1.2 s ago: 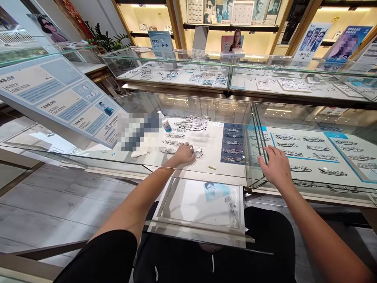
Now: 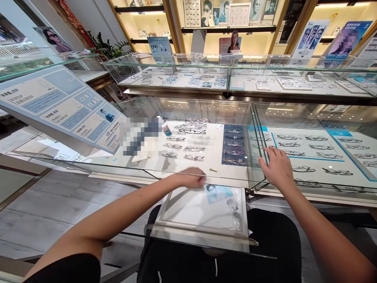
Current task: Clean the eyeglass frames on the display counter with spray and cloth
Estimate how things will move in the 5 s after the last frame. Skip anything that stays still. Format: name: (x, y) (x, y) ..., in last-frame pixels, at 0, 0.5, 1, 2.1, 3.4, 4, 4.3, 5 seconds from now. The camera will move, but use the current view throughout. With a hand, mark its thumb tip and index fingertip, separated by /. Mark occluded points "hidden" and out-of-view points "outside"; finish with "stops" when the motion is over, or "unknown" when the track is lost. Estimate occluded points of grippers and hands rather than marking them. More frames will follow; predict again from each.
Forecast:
dark-rimmed eyeglasses: (191, 130) (191, 130) (194, 129) (195, 144) (197, 136) stops
left hand: (198, 184)/(198, 184) (193, 136)/(195, 133) (190, 132)/(190, 133) (193, 147)/(196, 149) (199, 139)/(199, 138) (211, 171)/(212, 172) (213, 205)/(208, 211) (200, 126)/(200, 125)

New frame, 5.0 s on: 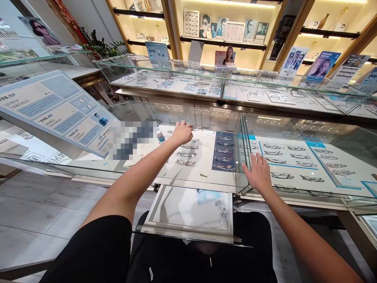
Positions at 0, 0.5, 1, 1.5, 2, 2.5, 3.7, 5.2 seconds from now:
thin dark wire eyeglasses: (190, 128) (199, 204) (196, 166) (195, 136) stops
glass-fronted drawer with blue card: (191, 211) (191, 211) (191, 211) (191, 211) (191, 211) (191, 211) (196, 200) hidden
glass-fronted drawer with empty white tray: hidden hidden hidden hidden hidden hidden (68, 197) (101, 184)
left hand: (193, 134)/(193, 133) (191, 215)/(198, 207) (199, 179)/(199, 169) (198, 144)/(196, 136) (197, 139)/(195, 135) (199, 144)/(196, 135) (170, 212)/(165, 190) (139, 192)/(144, 195)
right hand: (245, 163)/(252, 155) (245, 163)/(252, 155) (245, 163)/(252, 155) (244, 164)/(251, 155) (244, 165)/(250, 154) (244, 164)/(251, 155) (215, 214)/(210, 188) (215, 183)/(219, 162)

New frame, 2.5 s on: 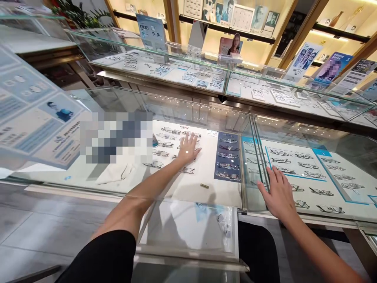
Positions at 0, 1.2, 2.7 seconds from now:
glass-fronted drawer with blue card: (190, 232) (196, 218) hidden
glass-fronted drawer with empty white tray: hidden outside (64, 203)
left hand: (200, 148)/(197, 137) (165, 251)/(159, 222) (122, 208)/(128, 210)
right hand: (260, 181)/(267, 168) (227, 253)/(221, 218) (225, 205)/(230, 178)

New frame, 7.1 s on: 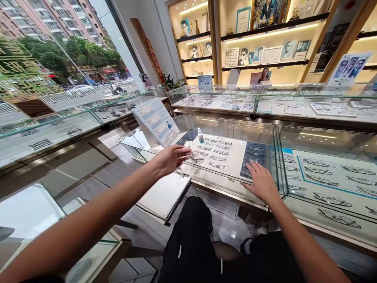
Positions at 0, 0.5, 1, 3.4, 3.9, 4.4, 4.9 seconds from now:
black round eyeglasses: (191, 157) (218, 152) (216, 153) (211, 154) stops
dark metal eyeglasses: hidden hidden hidden (188, 138) (187, 138) (175, 150) (155, 170)
left hand: (185, 146)/(190, 151) (216, 137)/(215, 139) (216, 137)/(213, 141) (186, 132)/(187, 133) (182, 132)/(186, 133) (172, 141)/(174, 142) (151, 160)/(152, 161)

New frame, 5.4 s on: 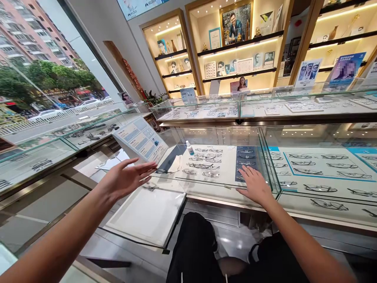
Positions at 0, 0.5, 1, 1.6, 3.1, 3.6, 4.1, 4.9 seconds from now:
dark metal eyeglasses: (150, 182) (209, 144) (213, 147) (210, 148) (206, 149) stops
reddish thin-framed eyeglasses: (189, 171) (189, 171) hidden hidden hidden hidden (177, 183) (213, 176)
left hand: (141, 159)/(153, 161) (204, 131)/(207, 136) (208, 135)/(209, 139) (206, 136)/(207, 140) unknown
right hand: (238, 188)/(240, 171) (238, 188)/(239, 170) (237, 188)/(239, 169) (237, 188)/(238, 170) (239, 188)/(237, 169) (238, 188)/(237, 169) (239, 188)/(240, 171) (255, 178)/(258, 170)

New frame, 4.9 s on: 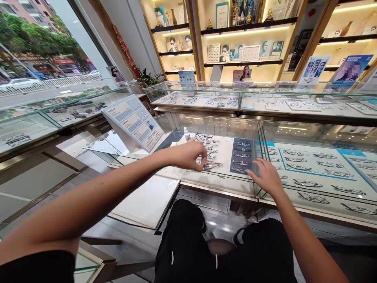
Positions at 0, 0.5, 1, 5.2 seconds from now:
reddish thin-framed eyeglasses: (209, 165) (225, 151) (228, 154) (224, 154)
left hand: (203, 171)/(201, 169) (222, 153)/(222, 153) (221, 160)/(223, 157) unknown

